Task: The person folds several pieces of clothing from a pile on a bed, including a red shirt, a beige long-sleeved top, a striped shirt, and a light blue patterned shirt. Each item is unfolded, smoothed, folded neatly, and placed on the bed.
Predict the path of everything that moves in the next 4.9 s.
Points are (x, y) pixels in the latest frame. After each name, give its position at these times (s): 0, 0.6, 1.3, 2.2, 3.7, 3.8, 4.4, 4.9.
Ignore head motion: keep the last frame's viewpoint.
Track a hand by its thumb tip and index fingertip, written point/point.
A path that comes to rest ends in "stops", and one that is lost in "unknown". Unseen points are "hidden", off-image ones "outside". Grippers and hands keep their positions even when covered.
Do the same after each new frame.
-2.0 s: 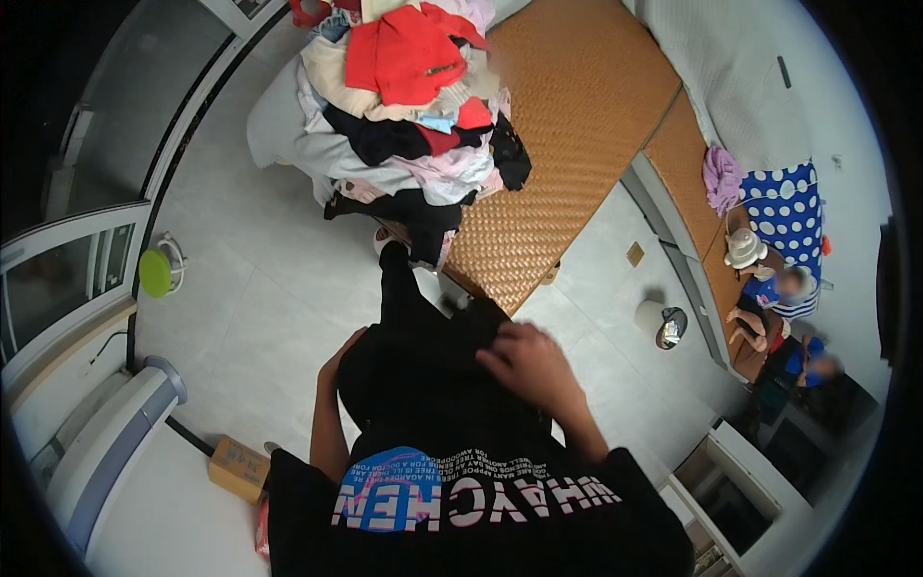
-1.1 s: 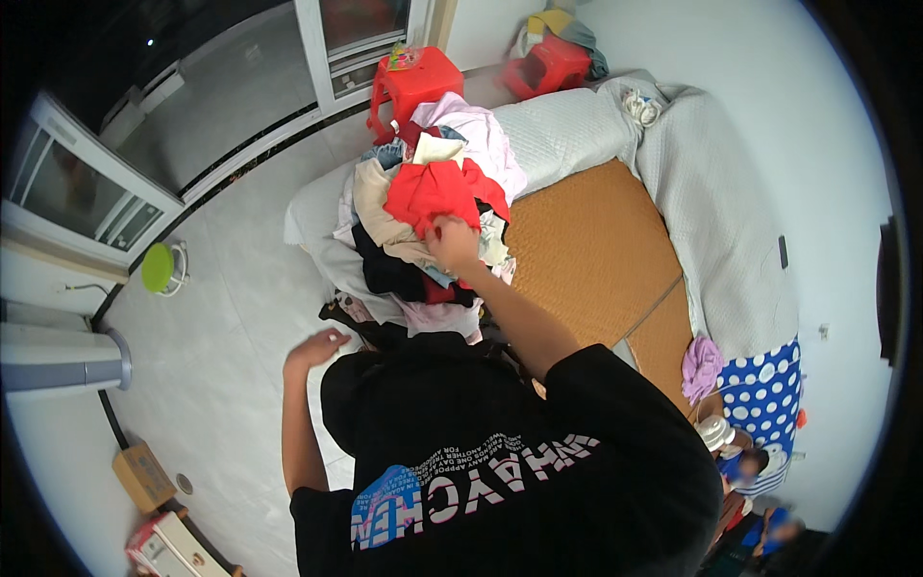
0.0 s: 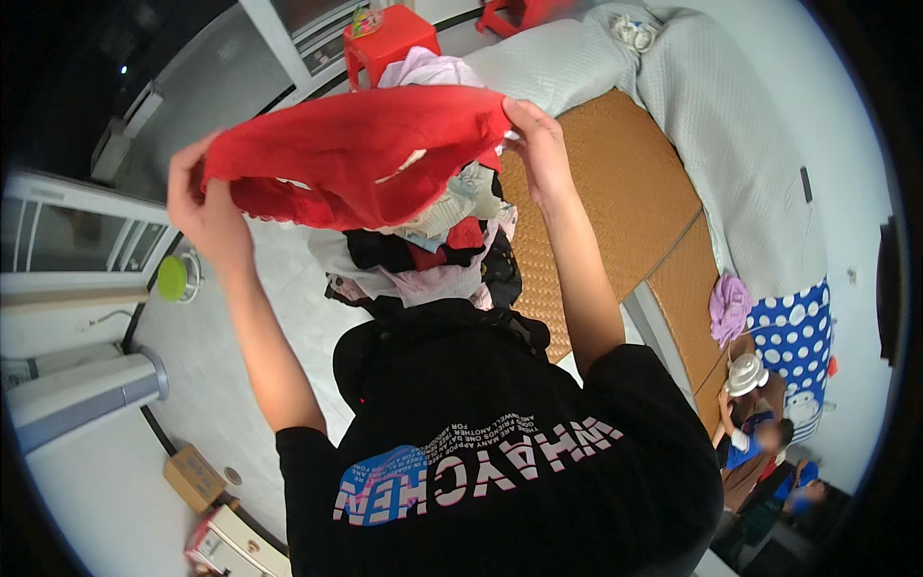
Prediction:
red underwear: (353, 151) (295, 84) (470, 83) (353, 104) (462, 117) (458, 117) (431, 93) (394, 148)
left hand: (218, 157)/(218, 135) outside (388, 44)/outside outside (311, 118)/(335, 102) (305, 112)/(329, 98) (290, 87)/(296, 81) (262, 188)/(273, 166)
right hand: (508, 102)/(497, 107) (365, 117)/(385, 54) (453, 9)/outside (455, 99)/(457, 68) (532, 77)/(524, 66) (535, 80)/(528, 71) (555, 59)/(535, 37) (535, 157)/(530, 150)

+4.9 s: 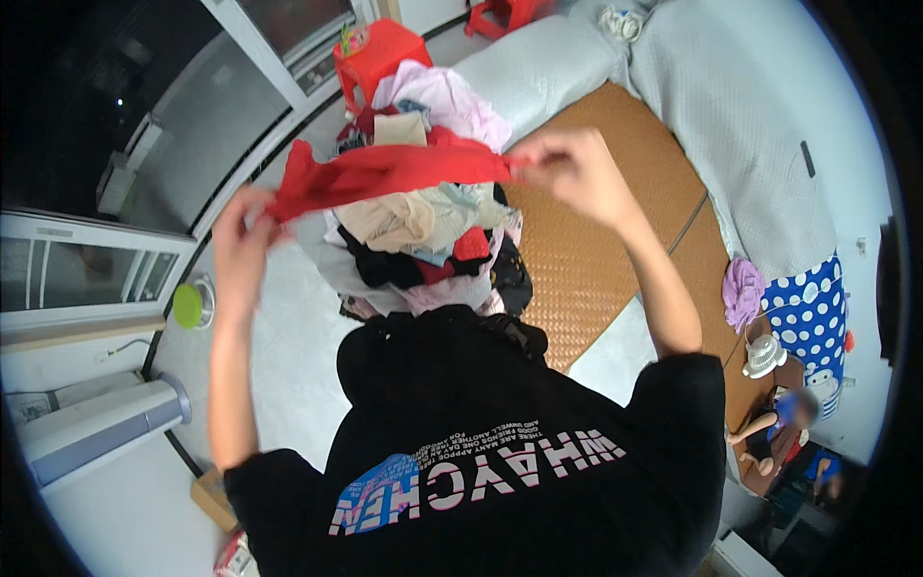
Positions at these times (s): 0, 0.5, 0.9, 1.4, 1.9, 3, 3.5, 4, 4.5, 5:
red underwear: (392, 170) (435, 362) (442, 361) (438, 353) (432, 353) (433, 323) (404, 222) (402, 241) (409, 240) (426, 239)
left hand: (266, 222)/(275, 200) (357, 457)/(362, 455) (356, 457)/(362, 444) (346, 450)/(360, 443) (344, 434)/(353, 421) (305, 377)/(303, 373) (275, 250)/(281, 250) (304, 254)/(300, 245) (307, 259)/(298, 263) (359, 273)/(371, 268)
right hand: (530, 170)/(524, 163) (571, 366)/(564, 350) (536, 405)/(520, 388) (558, 374)/(541, 364) (536, 388)/(523, 372) (551, 332)/(544, 321) (507, 183)/(501, 168) (507, 195)/(509, 183) (511, 199)/(517, 195) (492, 204)/(497, 196)

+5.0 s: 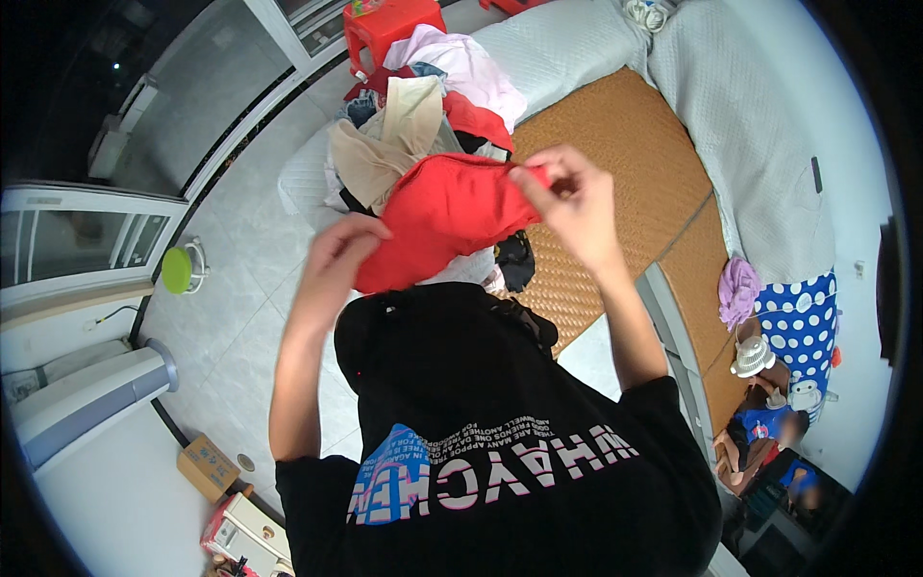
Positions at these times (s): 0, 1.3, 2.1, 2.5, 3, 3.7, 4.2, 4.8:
red underwear: (447, 209) (450, 214) (429, 154) (451, 177) (432, 392) (436, 345) (433, 332) (540, 189)
left hand: (370, 243)/(384, 237) (361, 205)/(383, 174) (425, 97)/(428, 67) (387, 219)/(376, 209) (370, 473)/(376, 449) (384, 371)/(391, 360) (381, 379)/(390, 349) (495, 138)/(502, 128)
right hand: (520, 177)/(525, 169) (500, 199)/(504, 184) (504, 116)/(479, 108) (497, 234)/(497, 220) (488, 462)/(473, 454) (497, 365)/(497, 348) (486, 375)/(464, 348) (591, 193)/(584, 174)

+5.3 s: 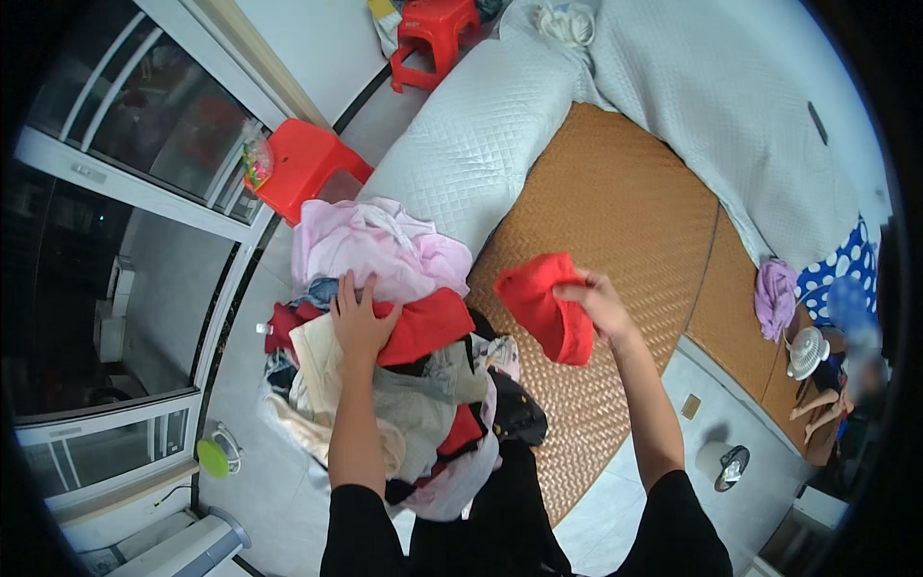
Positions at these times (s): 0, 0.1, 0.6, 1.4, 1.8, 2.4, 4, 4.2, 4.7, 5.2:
red underwear: (547, 304) (518, 241) (456, 119) (513, 84) stops
cream bra: (317, 397) (317, 397) (317, 397) (317, 397) (317, 397) (367, 381) outside outside outside (120, 435)
light pink garment: (381, 248) (381, 248) (381, 248) (381, 248) (364, 236) (359, 283) stops
left hand: (396, 303)/(370, 274) (399, 301)/(374, 277) (403, 317)/(378, 286) (413, 332)/(389, 307) (409, 296)/(382, 272) (374, 393)/(337, 376) unknown
right hand: (553, 287)/(546, 274) (540, 233)/(534, 225) (449, 156)/(450, 142) (452, 126)/(456, 111) (379, 253)/(376, 229) (367, 352)/(362, 323) (531, 450)/(487, 426) (370, 546)/(377, 532) (347, 476)/(352, 436) (337, 458)/(325, 431)

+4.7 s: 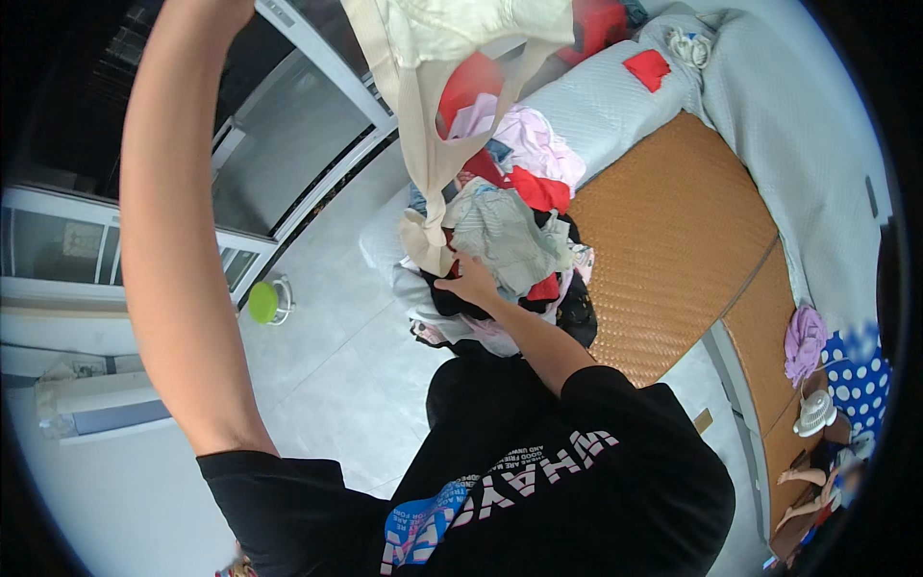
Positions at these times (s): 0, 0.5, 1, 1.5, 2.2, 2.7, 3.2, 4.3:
cream bra: (425, 87) (300, 132) (327, 333) (336, 355) (419, 281) (429, 329) (408, 331) (451, 365)
right hand: (438, 282)/(457, 254) (480, 208)/(470, 202) (586, 377)/(570, 353) (595, 418)/(546, 380) (672, 222)/(659, 221) (653, 310)/(635, 294) (633, 322)/(619, 305) (652, 261)/(661, 230)

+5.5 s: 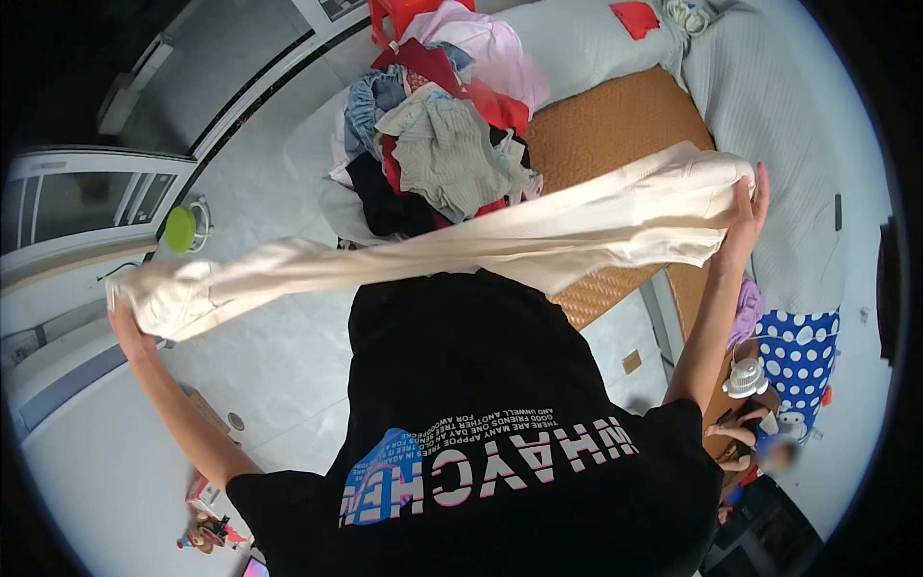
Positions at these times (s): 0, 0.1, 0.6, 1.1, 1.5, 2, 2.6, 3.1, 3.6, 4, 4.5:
cream bra: (433, 252) (428, 202) (393, 224) (418, 230) (451, 247) (414, 230) (386, 233) (430, 221) (399, 216) (421, 211) (469, 148)
left hand: (119, 285)/(125, 272) (119, 250)/(132, 238) (137, 225)/(164, 210) (185, 223)/(193, 212) (188, 232)/(192, 212) (104, 261)/(110, 243) (94, 272)/(105, 253) (111, 259)/(117, 241) (177, 248)/(166, 209) (191, 250)/(173, 196) (426, 208)/(416, 113)
right hand: (744, 181)/(751, 164) (749, 170)/(761, 151) (758, 180)/(770, 160) (729, 167)/(752, 132) (681, 157)/(708, 116) (653, 206)/(635, 170) (622, 209)/(621, 220) (647, 206)/(648, 183) (643, 205)/(644, 182) (622, 230)/(630, 170) (448, 200)/(468, 96)

